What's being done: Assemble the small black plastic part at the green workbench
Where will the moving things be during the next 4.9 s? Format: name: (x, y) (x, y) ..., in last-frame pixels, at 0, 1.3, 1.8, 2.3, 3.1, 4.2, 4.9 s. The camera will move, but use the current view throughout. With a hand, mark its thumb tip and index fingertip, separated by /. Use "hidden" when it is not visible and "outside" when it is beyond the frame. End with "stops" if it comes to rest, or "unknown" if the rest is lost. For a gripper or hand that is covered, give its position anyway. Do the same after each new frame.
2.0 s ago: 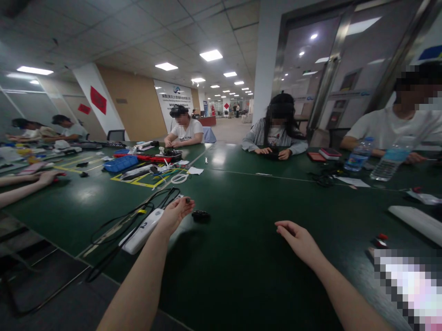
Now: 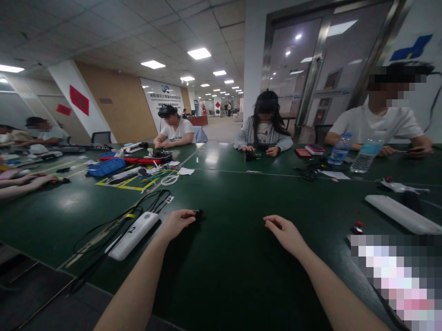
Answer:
black plastic housing: (198, 214) (198, 214) (196, 214) (197, 214) (208, 212) (260, 227) (254, 224)
small black and silver insert: hidden hidden hidden (196, 211) (209, 210) hidden hidden
left hand: (195, 219)/(195, 215) (193, 218)/(195, 217) (189, 219)/(193, 213) (191, 217)/(194, 213) (204, 216)/(202, 204) (256, 230)/(260, 221) (255, 231)/(256, 215)
right hand: (268, 223)/(264, 220) (269, 224)/(264, 220) (268, 224)/(264, 220) (269, 223)/(264, 220) (290, 210)/(283, 208) (267, 235)/(262, 226) (264, 230)/(259, 224)

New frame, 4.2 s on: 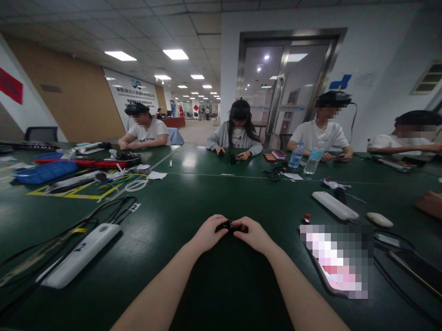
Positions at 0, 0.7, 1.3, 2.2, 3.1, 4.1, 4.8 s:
black plastic housing: (230, 227) (225, 225) (224, 225) (220, 226) (227, 226) (221, 227) (154, 226)
small black and silver insert: hidden hidden (232, 222) (251, 217) (238, 216) (225, 228) (156, 223)
left hand: (226, 230)/(230, 221) (226, 231)/(227, 216) (225, 231)/(227, 216) (219, 231)/(225, 222) (223, 226)/(228, 223) (223, 231)/(225, 229) (155, 225)/(155, 223)
right hand: (236, 234)/(232, 226) (233, 229)/(229, 224) (237, 220)/(236, 219) (252, 210)/(247, 211) (240, 215)/(239, 211) (234, 225)/(234, 216) (237, 225)/(235, 218)

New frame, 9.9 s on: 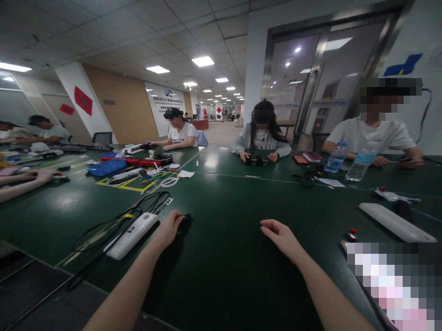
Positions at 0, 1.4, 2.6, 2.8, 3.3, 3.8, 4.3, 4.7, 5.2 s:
black plastic housing: (186, 221) (184, 221) (185, 207) (185, 208) (183, 218) (185, 205) (186, 204) (182, 205) (180, 203)
left hand: (182, 218)/(182, 219) (182, 223)/(183, 217) (183, 216)/(174, 204) (183, 215)/(176, 204) (183, 221)/(182, 211) (184, 215)/(176, 204) (180, 214)/(185, 205) (174, 211)/(181, 203) (172, 209)/(178, 201)

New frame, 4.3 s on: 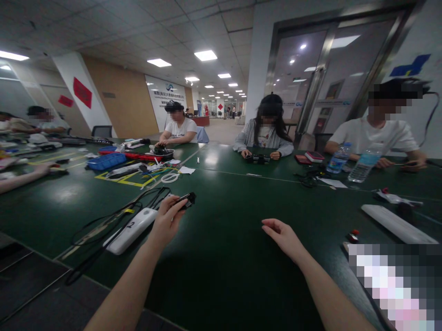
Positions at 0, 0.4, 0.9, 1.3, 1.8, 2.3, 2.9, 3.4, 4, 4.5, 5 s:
black plastic housing: (187, 200) (184, 201) (182, 200) (178, 212) (183, 213) (252, 228) stops
small black and silver insert: hidden hidden hidden hidden hidden (257, 230) hidden hidden (281, 215) (279, 215) (265, 221)
left hand: (181, 211)/(187, 201) (175, 208)/(182, 199) (173, 206)/(179, 198) (177, 213)/(175, 205) (183, 216)/(179, 210) (252, 234)/(252, 223) (254, 236)/(255, 223) stops
right hand: (266, 228)/(262, 222) (266, 228)/(262, 223) (266, 228)/(262, 223) (266, 228)/(262, 223) (266, 229)/(262, 223) (276, 221)/(272, 214) (265, 239)/(260, 230) (264, 233)/(261, 227) (283, 217)/(281, 213) (283, 216)/(279, 212) (267, 224)/(266, 218)

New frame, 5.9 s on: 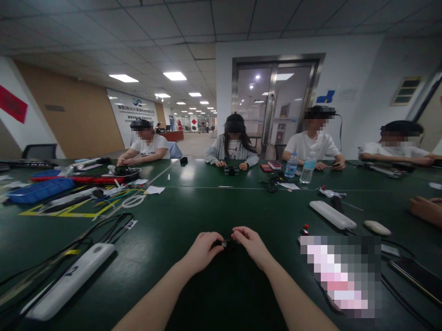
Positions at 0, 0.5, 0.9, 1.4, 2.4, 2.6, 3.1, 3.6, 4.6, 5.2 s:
black plastic housing: (222, 244) (154, 240) (150, 239) (149, 237) (157, 241) stops
small black and silver insert: (224, 245) hidden hidden hidden hidden hidden (153, 243) (155, 244) stops
left hand: (223, 248)/(225, 245) (150, 242)/(151, 239) (149, 240)/(148, 239) (143, 240)/(144, 238) (150, 243)/(150, 241) (150, 244)/(152, 242) (152, 246)/(152, 245) (154, 248)/(156, 247) (157, 250)/(157, 247) (154, 251)/(154, 250)

